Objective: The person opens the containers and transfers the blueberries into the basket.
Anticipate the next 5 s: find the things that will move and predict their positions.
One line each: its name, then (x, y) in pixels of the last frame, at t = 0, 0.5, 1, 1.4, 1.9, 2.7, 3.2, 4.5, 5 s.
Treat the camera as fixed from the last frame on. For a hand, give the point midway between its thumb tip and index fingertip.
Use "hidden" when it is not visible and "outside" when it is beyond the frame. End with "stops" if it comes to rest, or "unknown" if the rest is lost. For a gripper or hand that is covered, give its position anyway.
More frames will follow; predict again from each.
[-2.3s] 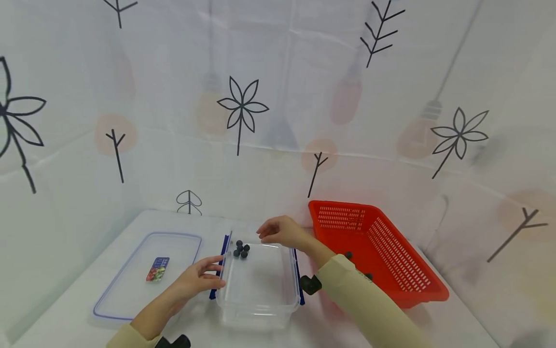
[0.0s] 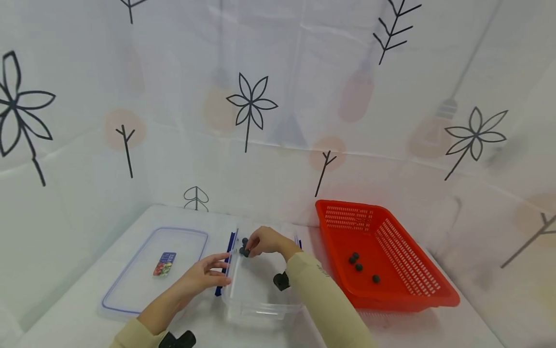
blueberry: (247, 253) (253, 236) (277, 228) (309, 224) (346, 231) (372, 229) (370, 244) (363, 261) (363, 261)
right hand: (256, 254) (261, 240) (286, 230) (318, 227) (356, 234) (382, 233) (382, 247) (347, 225) (320, 224)

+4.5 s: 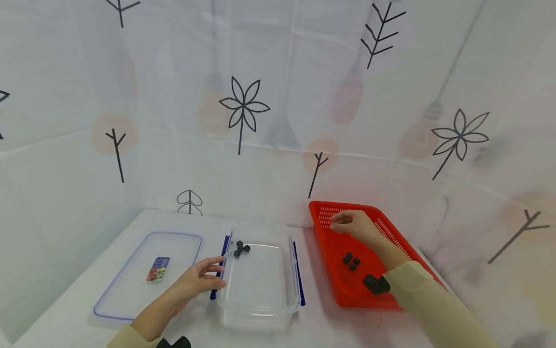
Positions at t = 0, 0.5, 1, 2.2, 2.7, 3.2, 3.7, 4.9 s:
blueberry: (247, 248) (247, 248) (247, 248) (247, 248) (247, 248) (242, 252) (248, 230) (322, 211)
right hand: (339, 225) (313, 224) (287, 227) (254, 235) (254, 251) (251, 256) (256, 233) (331, 214)

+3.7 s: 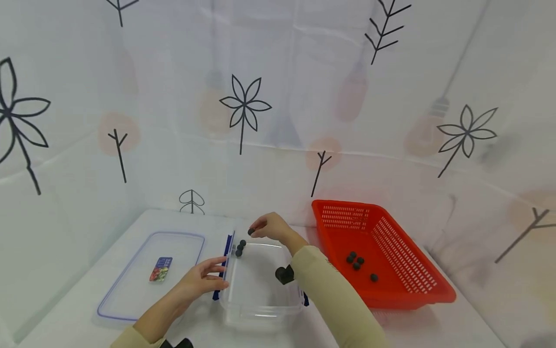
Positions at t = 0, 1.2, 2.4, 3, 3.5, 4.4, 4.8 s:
blueberry: (250, 231) (326, 212) (365, 240) (354, 257) stops
right hand: (259, 234) (335, 214) (374, 244) (374, 243) (362, 224) (316, 217) (293, 219)

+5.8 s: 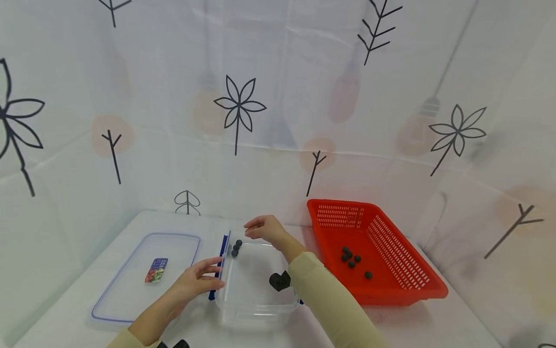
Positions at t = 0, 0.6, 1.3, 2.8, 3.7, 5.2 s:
blueberry: (235, 253) (235, 253) (235, 253) (232, 251) (251, 225) (346, 220)
right hand: (252, 231) (249, 236) (245, 252) (240, 254) (259, 227) (353, 223)

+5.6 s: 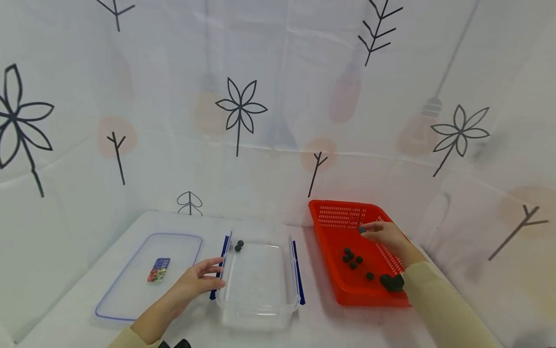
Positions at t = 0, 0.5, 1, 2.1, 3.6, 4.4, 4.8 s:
blueberry: (362, 229) (359, 243) (351, 266) stops
right hand: (369, 232) (370, 248) (370, 242) (323, 222) (258, 227) (246, 238) (247, 249)

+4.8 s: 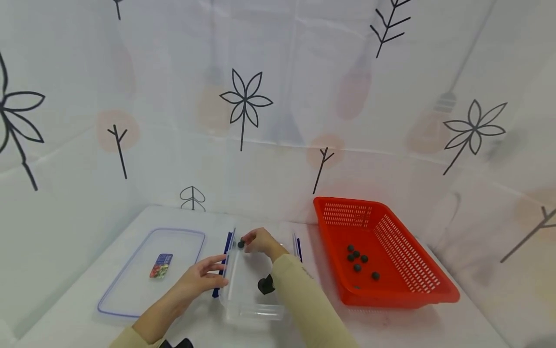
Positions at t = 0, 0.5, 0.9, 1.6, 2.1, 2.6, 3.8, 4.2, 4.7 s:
blueberry: (241, 245) (238, 252) (237, 258) (238, 234) (254, 224) (293, 220) (365, 231) (366, 246) (356, 266)
right hand: (251, 247) (248, 253) (246, 258) (246, 236) (263, 226) (301, 221) (373, 234) (377, 249) (369, 230)

